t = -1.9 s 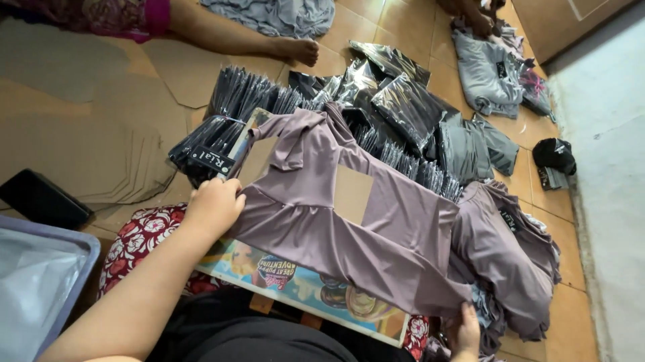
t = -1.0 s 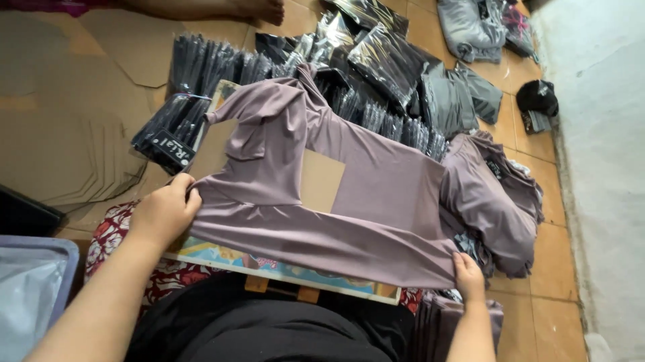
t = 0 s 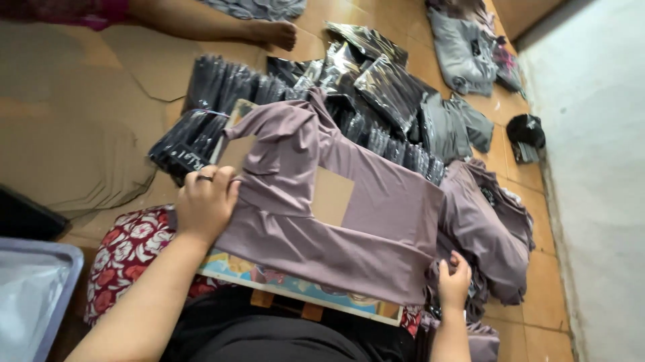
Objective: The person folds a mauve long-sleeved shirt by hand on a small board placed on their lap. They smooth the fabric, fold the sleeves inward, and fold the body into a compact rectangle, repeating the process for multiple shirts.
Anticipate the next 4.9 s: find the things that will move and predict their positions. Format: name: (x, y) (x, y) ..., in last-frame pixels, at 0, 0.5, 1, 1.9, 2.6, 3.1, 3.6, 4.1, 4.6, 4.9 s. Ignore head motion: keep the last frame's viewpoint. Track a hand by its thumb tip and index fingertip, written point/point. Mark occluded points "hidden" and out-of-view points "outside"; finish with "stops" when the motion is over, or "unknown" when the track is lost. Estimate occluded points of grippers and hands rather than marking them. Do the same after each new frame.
mauve long-sleeved shirt: (322, 223) (315, 216) (316, 218) (300, 208) (301, 197) (311, 198) (324, 210) (320, 209) (315, 209) (315, 212)
brown cardboard insert: (331, 197) (328, 197) (328, 199) (260, 171) stops
left hand: (237, 183)/(228, 173) (275, 240)/(287, 231) (271, 218)/(281, 203) (268, 198)/(253, 159) (257, 187)/(252, 181) (244, 188)/(253, 186) (242, 191)/(251, 194) stops
right hand: (445, 263)/(454, 253) (347, 175)/(345, 172) (339, 182)/(335, 177) (316, 95)/(325, 88) (509, 10)/outside (511, 164)/(522, 154) (439, 247)/(444, 244) (436, 242)/(435, 240) (450, 254)/(458, 250) (448, 238)/(449, 231)

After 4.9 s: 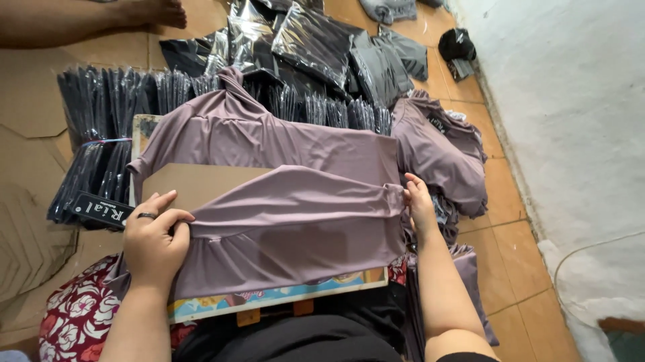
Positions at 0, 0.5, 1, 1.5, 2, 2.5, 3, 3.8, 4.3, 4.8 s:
mauve long-sleeved shirt: (272, 206) (275, 203) (274, 205) (271, 201) (269, 203) (275, 203) (287, 198) (284, 195) (286, 224) (282, 231)
left hand: (178, 219)/(189, 220) (182, 219)/(191, 221) (254, 181)/(254, 165) (263, 188)/(254, 166) (264, 191)/(253, 169) (263, 189)/(253, 164) (200, 101)/(196, 92) (196, 49)/(195, 56) (181, 235)/(180, 240) (171, 238)/(173, 243)
right hand: (409, 183)/(408, 175) (412, 190)/(419, 183) (293, 171)/(293, 158) (289, 160)/(291, 157) (285, 174)/(281, 167) (285, 169)/(281, 164) (285, 172)/(282, 166) (280, 176)/(283, 149) (280, 177)/(273, 174) (418, 184)/(409, 186)

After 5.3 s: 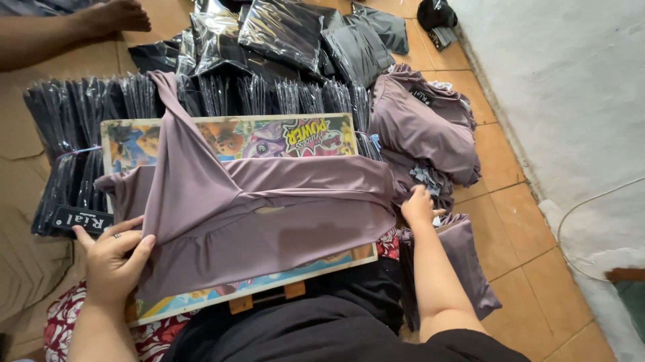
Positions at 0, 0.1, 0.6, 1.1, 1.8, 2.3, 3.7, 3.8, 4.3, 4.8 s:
mauve long-sleeved shirt: (264, 216) (265, 217) (246, 217) (244, 220) (235, 241) (268, 220) (253, 216) (247, 217) (224, 215) (220, 212)
left hand: (151, 238)/(150, 254) (150, 239)/(149, 253) (157, 231)/(158, 238) (152, 235)/(154, 242) (162, 251)/(170, 243) (171, 211)/(158, 223) (122, 161)/(90, 174) (98, 164)/(73, 168) (334, 190)/(342, 178) (338, 198)/(334, 175)
right hand: (409, 204)/(412, 192) (407, 183)/(412, 170) (257, 131)/(253, 125) (190, 93)/(189, 95) (537, 353)/outside (389, 191)/(391, 185) (396, 193)/(386, 185) (390, 190)/(383, 181) (384, 187)/(383, 172) (389, 184)/(379, 175)

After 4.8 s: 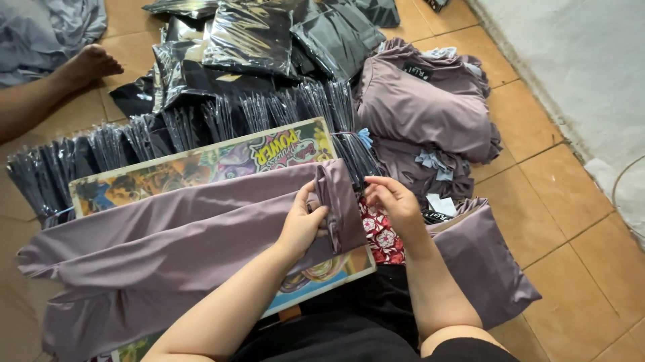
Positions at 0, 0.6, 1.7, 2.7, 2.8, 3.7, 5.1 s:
left hand: (326, 209)/(320, 185) (304, 176)/(318, 169) (301, 184)/(301, 176) (294, 183)/(304, 173) (295, 187)/(310, 166) (336, 253)/(332, 256) (353, 247)/(341, 198)
right hand: (378, 186)/(366, 178) (318, 228)/(315, 203) (336, 247)/(342, 248) (308, 284)/(312, 285) (328, 254)/(328, 255) (322, 215)/(308, 191) (348, 210)/(357, 185)

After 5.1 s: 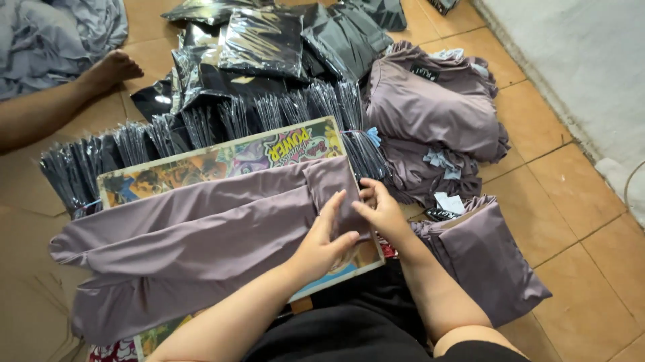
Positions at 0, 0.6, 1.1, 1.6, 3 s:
mauve long-sleeved shirt: (217, 239) (229, 238) (229, 244) (203, 262) (207, 263)
left hand: (358, 236)/(346, 190) (357, 189)/(331, 175) (257, 221)/(257, 203) (155, 275)/(149, 249) (173, 250)/(146, 225)
right hand: (354, 205)/(363, 181) (346, 199)/(351, 195) (352, 241)/(332, 227) (260, 264)/(240, 246) (249, 248)/(248, 225)

